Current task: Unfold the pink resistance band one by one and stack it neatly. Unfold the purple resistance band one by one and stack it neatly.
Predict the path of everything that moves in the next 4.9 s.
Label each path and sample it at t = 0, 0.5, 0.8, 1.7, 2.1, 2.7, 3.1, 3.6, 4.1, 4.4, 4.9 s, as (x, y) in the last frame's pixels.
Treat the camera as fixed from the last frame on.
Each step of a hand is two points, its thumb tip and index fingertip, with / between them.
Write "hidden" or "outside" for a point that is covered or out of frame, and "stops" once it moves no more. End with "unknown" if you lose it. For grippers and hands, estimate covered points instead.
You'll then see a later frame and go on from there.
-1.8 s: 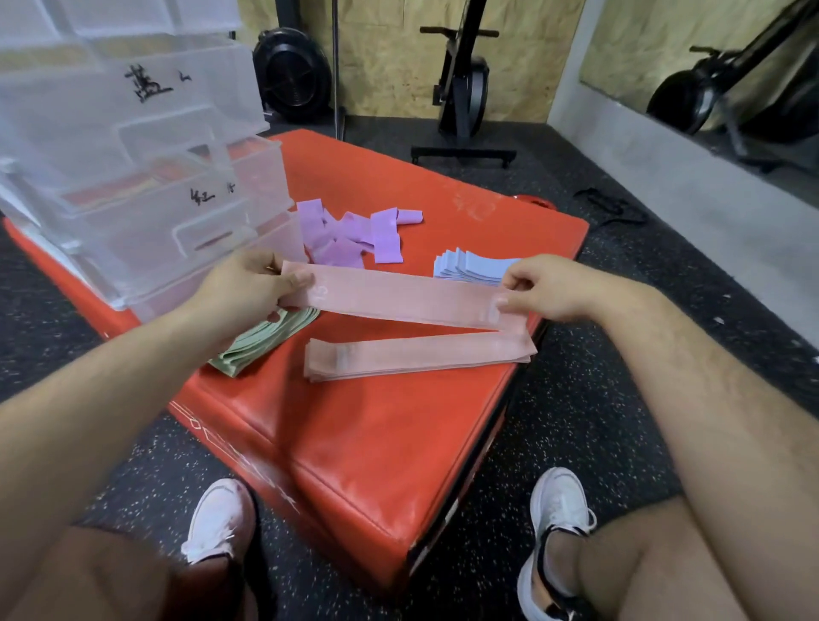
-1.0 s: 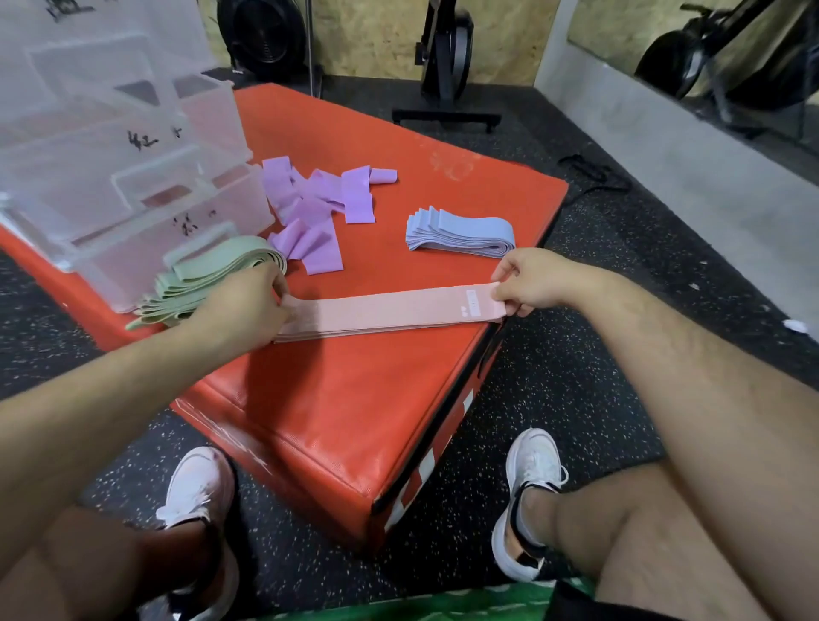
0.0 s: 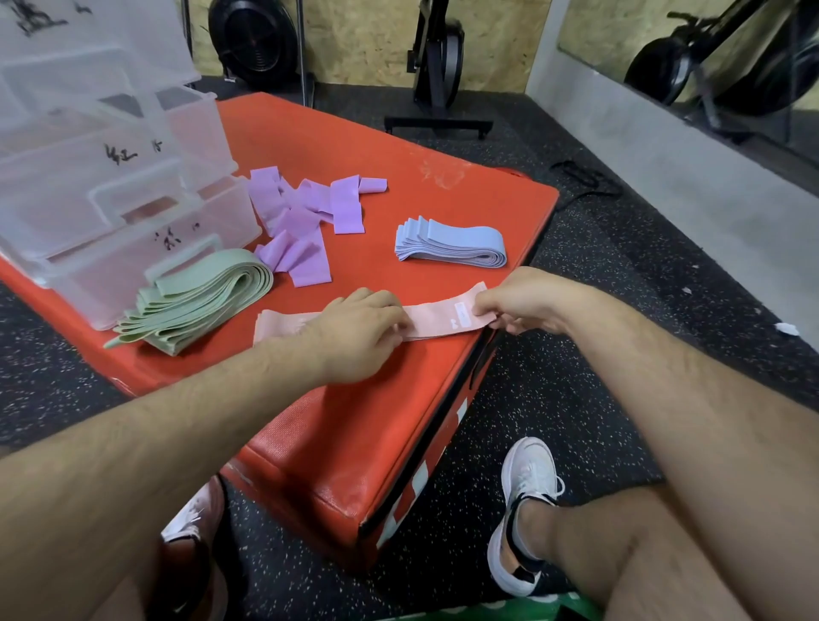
pink resistance band: (412, 319) (394, 322) hidden hidden hidden hidden hidden hidden hidden hidden hidden
stack of pink resistance bands: (412, 325) (398, 327) (356, 328) (343, 334) (350, 326) (345, 326) (346, 322) (424, 260) (441, 252) (435, 244) (379, 242)
left hand: (398, 333)/(411, 322) (380, 288)/(394, 295) (340, 263)/(355, 283) (337, 332)/(337, 294) (335, 359)/(341, 316) (335, 354)/(318, 321) (335, 318)/(316, 306) (389, 280)/(379, 266) (398, 266)/(396, 257) (395, 260)/(399, 253) (276, 247)/(285, 240)
right hand: (479, 314)/(484, 316) (453, 283)/(451, 284) (347, 300)/(355, 306) (359, 318)/(340, 318) (396, 356)/(373, 294) (367, 318)/(373, 287) (378, 327)/(383, 324) (461, 282)/(464, 278) (465, 274)/(464, 273) (460, 254)/(460, 257) (315, 257)/(304, 259)

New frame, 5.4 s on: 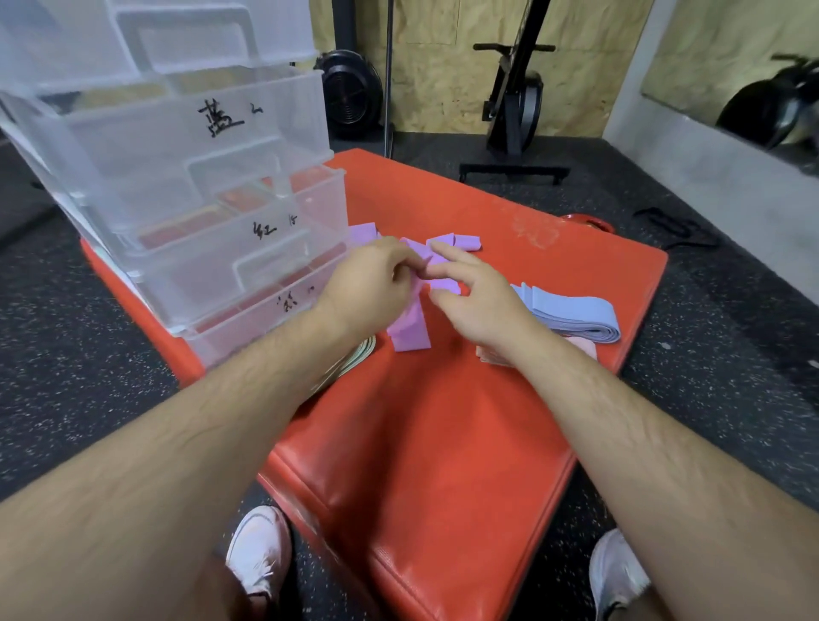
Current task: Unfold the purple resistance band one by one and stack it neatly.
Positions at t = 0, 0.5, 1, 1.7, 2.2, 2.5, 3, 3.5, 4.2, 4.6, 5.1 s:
purple resistance band: (409, 320) (456, 313) (454, 325) (460, 306) (447, 328) (445, 332) (439, 330) (459, 347) (461, 402) (455, 414) (463, 415)
left hand: (401, 267)/(424, 269) (452, 252)/(460, 217) (452, 253)/(436, 207) (457, 298)/(438, 217) (455, 295)/(443, 221) (449, 270)/(436, 227) (442, 261)/(445, 270) (407, 263)/(402, 274) (343, 368)/(338, 368) (347, 400)/(349, 402) (352, 407)/(350, 411)
right hand: (440, 294)/(417, 278) (487, 258)/(477, 235) (483, 246)/(479, 226) (468, 245)/(494, 201) (461, 257)/(496, 195) (463, 282)/(477, 220) (449, 281)/(447, 273) (428, 336)/(438, 329) (557, 412)/(556, 391) (565, 413)/(561, 407) (563, 415)/(561, 417)

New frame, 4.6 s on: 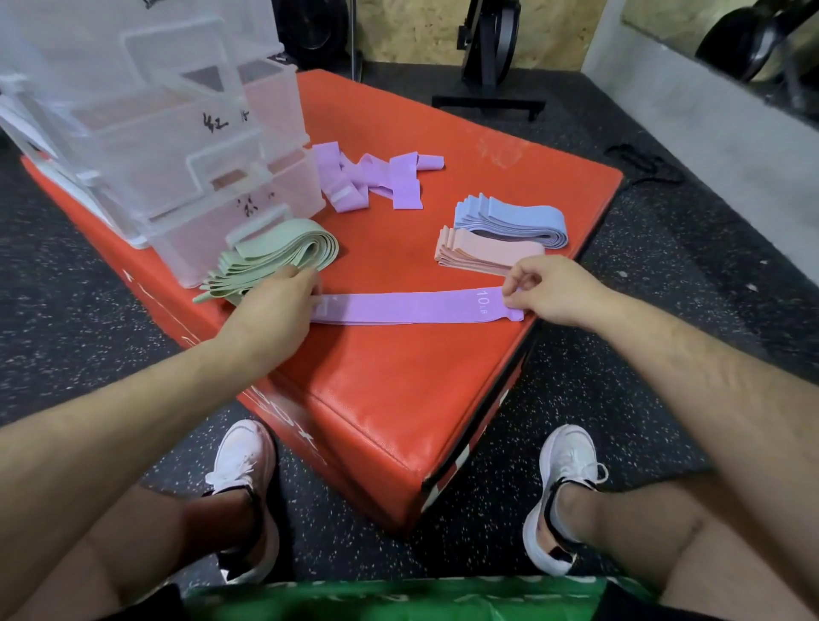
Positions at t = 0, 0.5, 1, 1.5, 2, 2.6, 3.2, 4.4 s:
purple resistance band: (406, 179) (406, 179) (406, 179) (406, 179) (403, 185) (433, 209) (411, 165) (412, 173)
purple resistance band: (372, 174) (372, 174) (372, 174) (372, 174) (390, 218) (391, 226) (386, 251) (386, 251)
left hand: (311, 298)/(313, 299) (316, 304)/(315, 308) (378, 233)/(374, 224) (401, 191)/(399, 182) (374, 207)/(375, 207) (365, 204)/(362, 181) (384, 156)/(395, 146) (354, 145)/(348, 157)
right hand: (511, 305)/(507, 299) (509, 306)/(507, 308) (417, 226)/(414, 223) (419, 183)/(417, 167) (425, 196)/(425, 191) (433, 213)/(429, 210) (416, 154)/(406, 153) (422, 211)/(429, 200)

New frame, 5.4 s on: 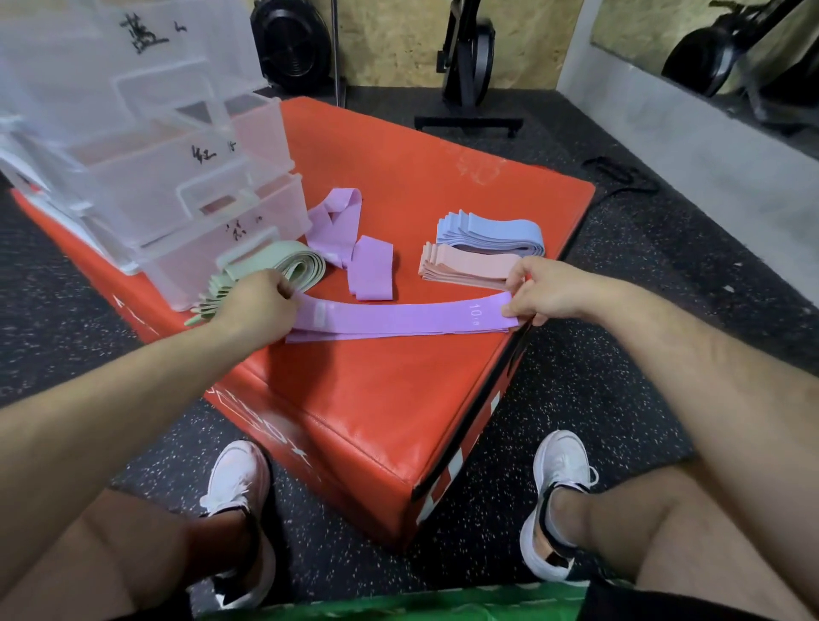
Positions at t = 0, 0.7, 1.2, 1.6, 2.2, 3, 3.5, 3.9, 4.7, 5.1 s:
purple resistance band: (403, 316) (392, 323) (381, 301) stops
purple resistance band: (371, 268) (371, 268) (371, 268) (379, 257) (400, 271) (387, 231) (375, 231) (376, 266) (386, 266) (384, 252)
left hand: (292, 298)/(293, 300) (289, 317)/(295, 318) (343, 297)/(345, 288) (370, 263)/(371, 273) (370, 205)/(355, 172) (373, 195)/(374, 194) (356, 166)/(356, 196) (358, 176)/(353, 201) (371, 191)/(362, 199) (331, 199)/(324, 203)
right hand: (507, 314)/(509, 293) (501, 321)/(497, 319) (450, 288)/(445, 288) (405, 273)/(394, 266) (393, 223)/(389, 213) (391, 155)/(398, 189) (397, 143)/(403, 168) (397, 147)/(400, 170) (361, 223)/(366, 227) (385, 271)/(391, 258)

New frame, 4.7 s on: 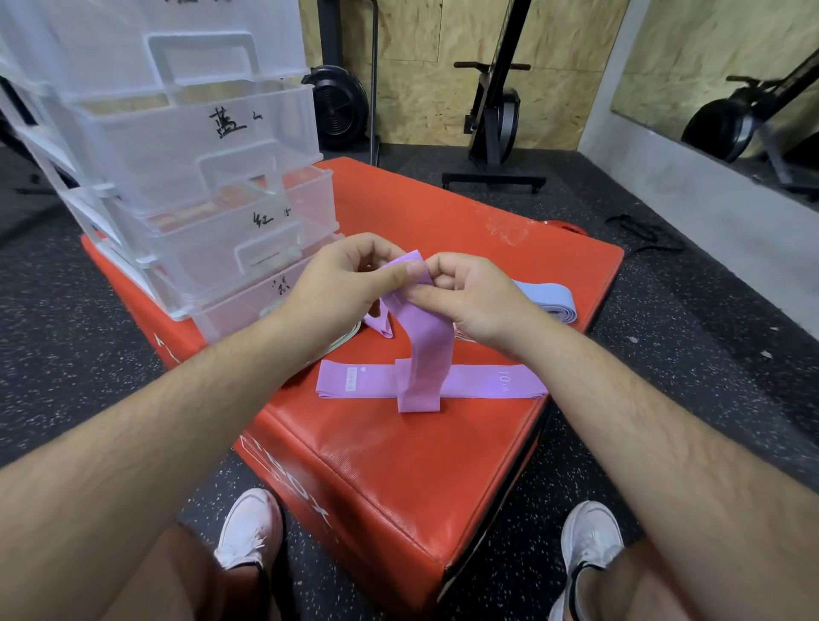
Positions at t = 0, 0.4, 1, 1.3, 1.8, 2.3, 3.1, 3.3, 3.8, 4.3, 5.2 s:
purple resistance band: (426, 333) (424, 319) (443, 352) (439, 374) (440, 367) (440, 372) (441, 382) stops
purple resistance band: (379, 320) (379, 320) (379, 320) (379, 320) (379, 320) (379, 320) (379, 320) (379, 320) (379, 320) (379, 320) (441, 248)
left hand: (417, 264)/(408, 270) (377, 266)/(370, 270) (341, 321)/(326, 326) (347, 340)/(333, 325) (351, 341)/(335, 324) (353, 344)/(328, 333) (355, 376)/(338, 360) (349, 366)/(340, 362) (334, 370)/(331, 367) (357, 351)/(352, 350) (413, 232)/(439, 217)
right hand: (404, 291)/(409, 295) (426, 339)/(431, 324) (540, 358)/(535, 339) (544, 368)/(532, 349) (552, 359)/(530, 357) (535, 367)/(533, 347) (539, 374)/(522, 370) (532, 368)/(521, 374) (534, 384)/(524, 378) (503, 362)/(504, 361) (449, 236)/(449, 219)

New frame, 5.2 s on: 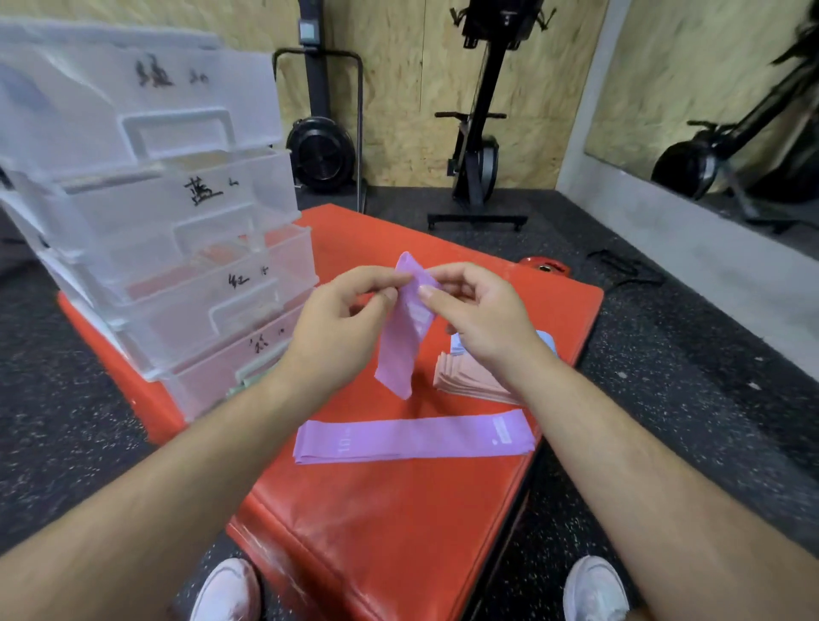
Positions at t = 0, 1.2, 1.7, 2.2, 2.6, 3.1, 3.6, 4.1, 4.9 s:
purple resistance band: (404, 327) (401, 378) (407, 378) (420, 372) (422, 397) (419, 423) (415, 431) (422, 433) (447, 434)
left hand: (387, 294)/(411, 279) (409, 292)/(403, 282) (406, 301)/(403, 308) (350, 317)/(339, 330) (311, 367)/(299, 376) (311, 413)/(322, 416) (304, 433)/(319, 437) (318, 440)/(335, 436) (434, 459)/(441, 436)
right hand: (424, 294)/(423, 278) (428, 286)/(422, 288) (400, 318)/(407, 331) (429, 385)/(430, 378) (519, 408)/(508, 386) (513, 412)/(519, 402) (506, 422)/(508, 423) (513, 432)/(514, 425) (517, 436)/(526, 435)

